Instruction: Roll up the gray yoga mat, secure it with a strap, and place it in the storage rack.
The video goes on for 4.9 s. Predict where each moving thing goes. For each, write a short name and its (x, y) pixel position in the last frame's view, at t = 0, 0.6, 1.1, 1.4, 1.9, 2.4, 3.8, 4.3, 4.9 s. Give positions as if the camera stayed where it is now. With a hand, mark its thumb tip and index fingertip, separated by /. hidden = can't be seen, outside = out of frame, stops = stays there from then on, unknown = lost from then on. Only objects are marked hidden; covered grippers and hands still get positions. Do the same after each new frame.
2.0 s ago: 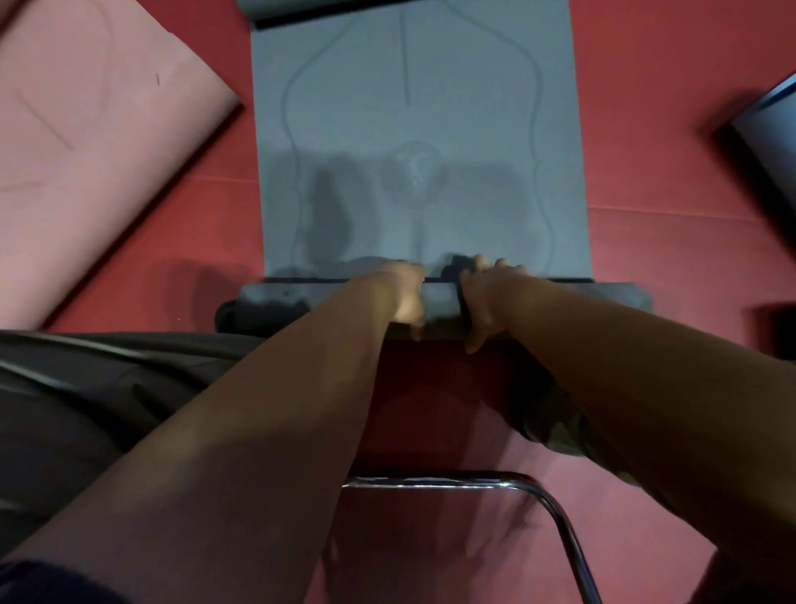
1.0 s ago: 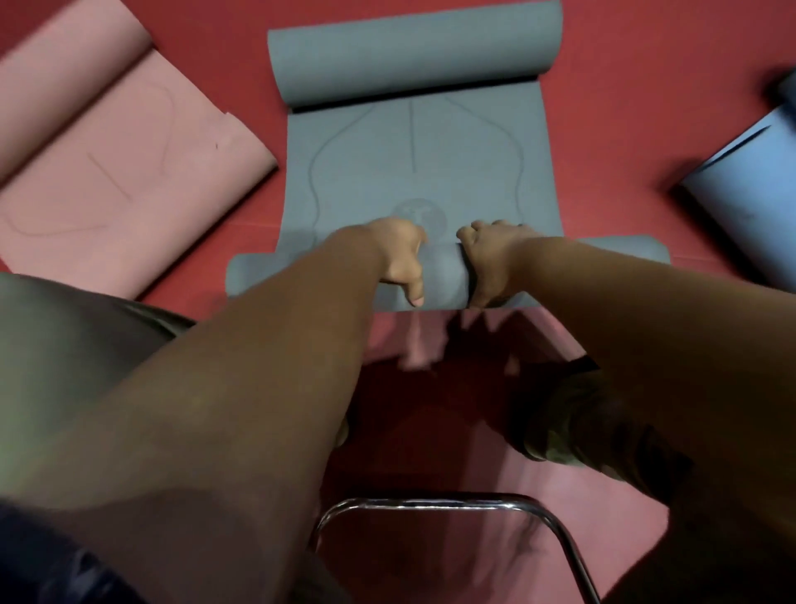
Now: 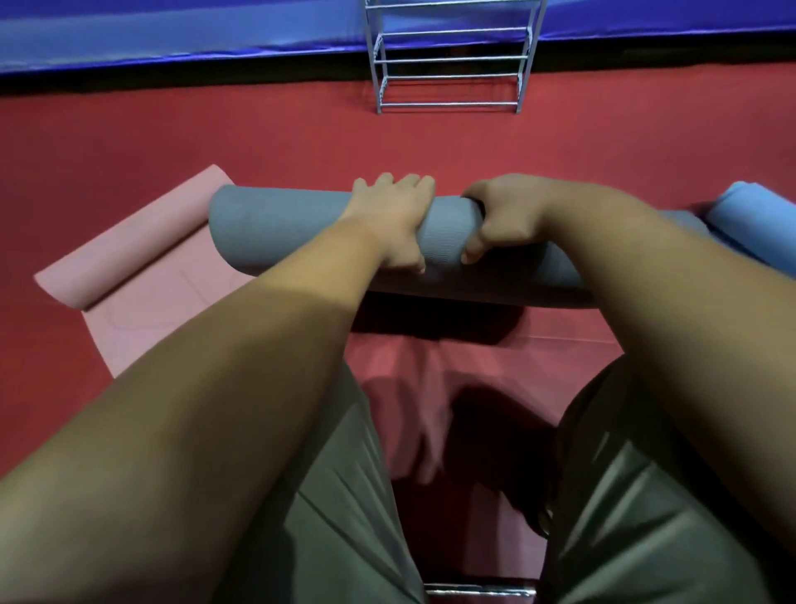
gray yoga mat: (445, 247) (443, 240) (447, 246) (444, 248) (448, 252) (458, 253) (461, 260) (462, 262) (466, 270)
left hand: (420, 276)/(419, 205) (427, 275)/(416, 205) (431, 283)/(426, 222) (428, 279)/(422, 220) (436, 283)/(427, 227) (440, 288)/(442, 214) (449, 284)/(434, 236) (448, 288)/(439, 230) (454, 298)/(442, 245)
right hand: (462, 263)/(464, 215) (445, 274)/(462, 209) (458, 270)/(469, 221) (458, 280)/(461, 216) (461, 277)/(468, 223) (471, 275)/(481, 241) (479, 286)/(479, 234) (479, 276)/(482, 252) (488, 284)/(490, 258)

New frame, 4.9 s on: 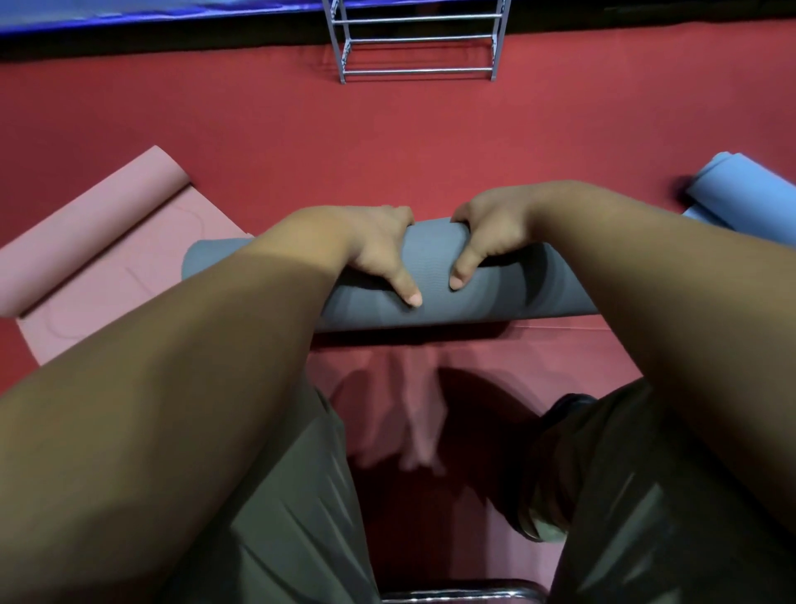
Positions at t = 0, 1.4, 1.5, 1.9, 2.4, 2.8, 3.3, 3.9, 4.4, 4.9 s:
gray yoga mat: (432, 271) (426, 278) (428, 278) (428, 280) (429, 289) (427, 285) (428, 287) (424, 285) (422, 283) (428, 291)
left hand: (417, 306)/(405, 241) (409, 301)/(400, 257) (409, 300)/(402, 254) (411, 312)/(408, 238) (413, 312)/(400, 261) (410, 316)/(415, 239) (415, 309)/(404, 255) (397, 319)/(416, 225) (405, 297)/(404, 235) (406, 315)/(425, 206)
right hand: (455, 289)/(459, 256) (443, 301)/(433, 230) (446, 299)/(439, 241) (441, 285)/(451, 256) (447, 307)/(443, 259) (443, 289)/(451, 266) (445, 304)/(443, 255) (445, 286)/(454, 266) (437, 306)/(437, 239) (443, 293)/(457, 262)

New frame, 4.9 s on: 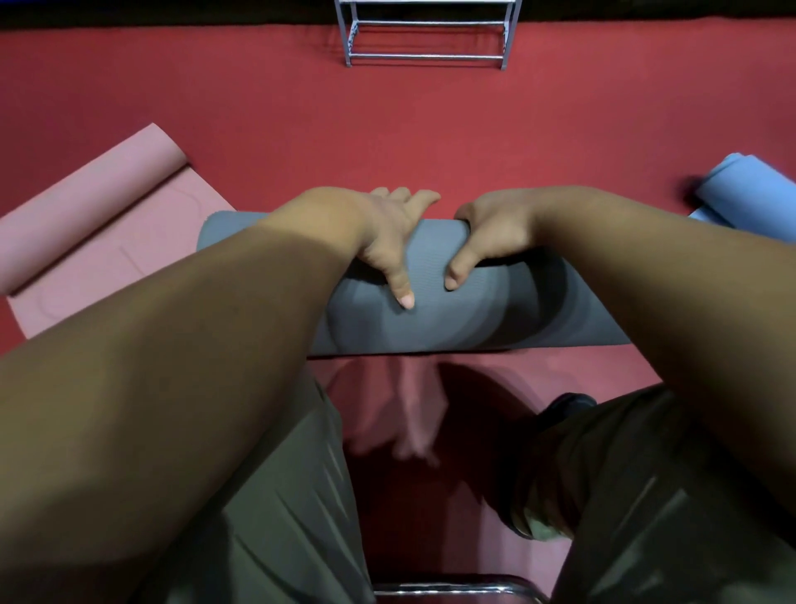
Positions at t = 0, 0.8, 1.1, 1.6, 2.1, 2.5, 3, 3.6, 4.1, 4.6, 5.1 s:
gray yoga mat: (432, 285) (432, 288) (440, 293) (434, 295) (442, 300) (441, 294) (443, 285) (444, 293) (434, 298) (448, 306) (441, 308)
left hand: (408, 309)/(431, 197) (411, 287)/(405, 240) (424, 306)/(423, 240) (411, 297)/(410, 255) (429, 295)/(417, 244) (416, 309)/(416, 232) (426, 285)/(409, 229) (421, 304)/(425, 238) (411, 285)/(409, 248) (438, 314)/(437, 243) (431, 304)/(422, 246)
right hand: (448, 288)/(462, 256) (447, 297)/(453, 242) (461, 295)/(465, 264) (451, 292)/(452, 248) (463, 299)/(462, 258) (466, 289)/(470, 262) (463, 297)/(465, 228) (475, 295)/(466, 262) (452, 301)/(449, 232) (463, 293)/(467, 268) (452, 287)/(455, 260)

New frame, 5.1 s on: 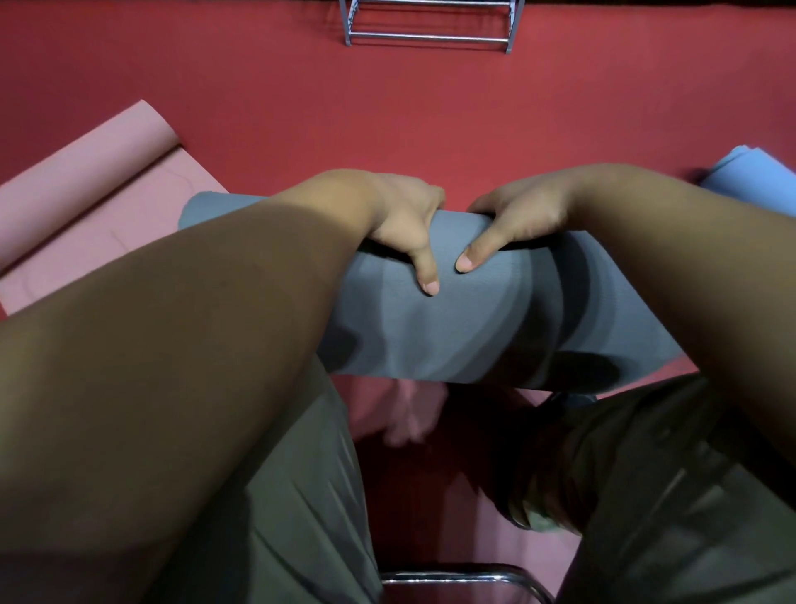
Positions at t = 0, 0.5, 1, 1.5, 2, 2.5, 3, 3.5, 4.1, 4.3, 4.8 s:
gray yoga mat: (448, 299) (453, 295) (444, 304) (434, 305) (439, 301) (432, 295) (439, 312) (439, 301) (444, 287) (455, 285) (455, 287)
left hand: (438, 295)/(428, 234) (445, 275)/(429, 233) (420, 308)/(423, 236) (414, 291)/(409, 251) (419, 303)/(425, 228) (408, 292)/(411, 246) (418, 294)/(412, 260) (412, 308)/(434, 240) (412, 269)/(419, 247) (435, 269)/(438, 242) (431, 293)/(440, 232)
right hand: (461, 277)/(462, 249) (469, 282)/(468, 239) (461, 275)/(468, 261) (446, 309)/(440, 239) (466, 286)/(472, 261) (455, 290)/(461, 254) (467, 310)/(455, 262) (465, 292)/(461, 270) (472, 288)/(458, 230) (480, 283)/(467, 238) (480, 273)/(475, 255)

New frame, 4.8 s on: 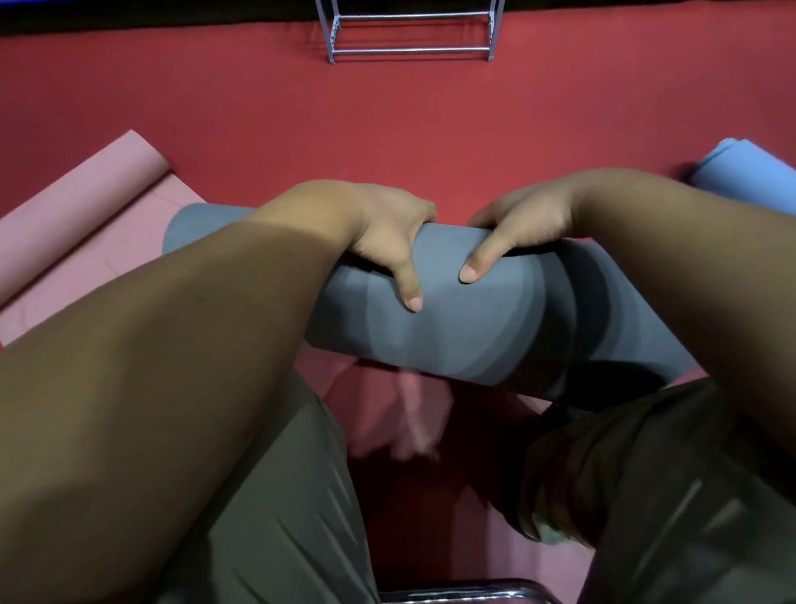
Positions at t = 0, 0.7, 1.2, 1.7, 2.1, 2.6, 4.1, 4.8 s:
gray yoga mat: (445, 304) (444, 316) (437, 314) (429, 321) (446, 328) (431, 321) (415, 312) (434, 315)
left hand: (421, 312)/(428, 249) (430, 303)/(430, 267) (414, 333)/(428, 263) (394, 320)/(409, 288) (428, 323)/(419, 294) (406, 339)/(408, 300) (389, 311)/(391, 290) (421, 332)/(426, 270)
right hand: (468, 289)/(464, 269) (468, 318)/(461, 280) (460, 303)/(457, 292) (451, 333)/(433, 292) (470, 326)/(447, 302) (449, 311)/(436, 300) (424, 324)/(415, 276) (453, 319)/(439, 289)

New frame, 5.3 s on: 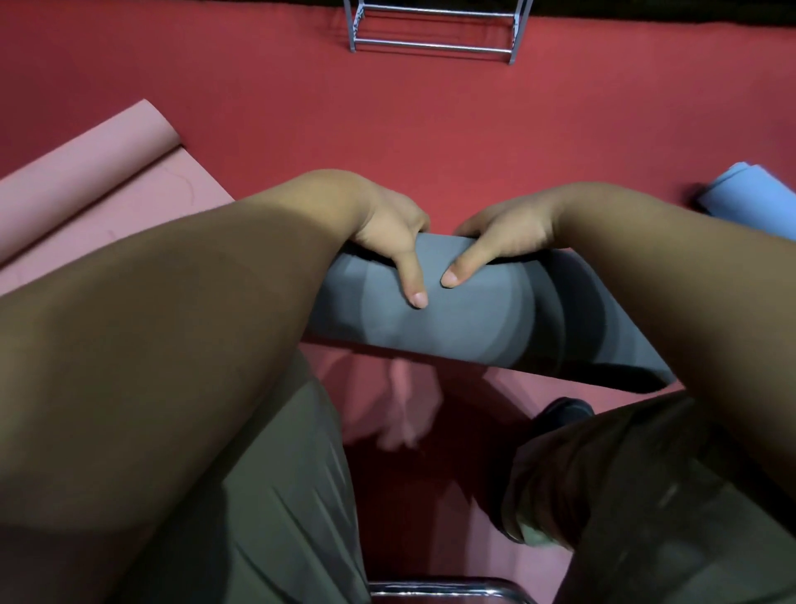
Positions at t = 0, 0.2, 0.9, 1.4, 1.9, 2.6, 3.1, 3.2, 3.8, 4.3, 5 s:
gray yoga mat: (439, 299) (434, 297) (448, 298) (428, 300) (443, 302) (426, 298) (439, 293) (435, 294) (429, 285) (438, 211) (413, 152)
left hand: (420, 311)/(416, 270) (410, 297)/(403, 282) (428, 325)/(431, 263) (398, 305)/(402, 276) (430, 313)/(427, 275) (394, 305)/(398, 275) (424, 323)/(432, 259) (419, 316)/(428, 262) (413, 294)/(411, 255) (418, 142)/(386, 136) (423, 71)/(358, 98)
right hand: (448, 295)/(446, 277) (450, 318)/(439, 260) (471, 301)/(464, 278) (449, 324)/(436, 265) (465, 319)/(456, 286) (443, 325)/(431, 270) (464, 302)/(453, 283) (458, 299)/(450, 284) (443, 310)/(437, 269) (454, 244)/(457, 223) (444, 202)/(447, 197)

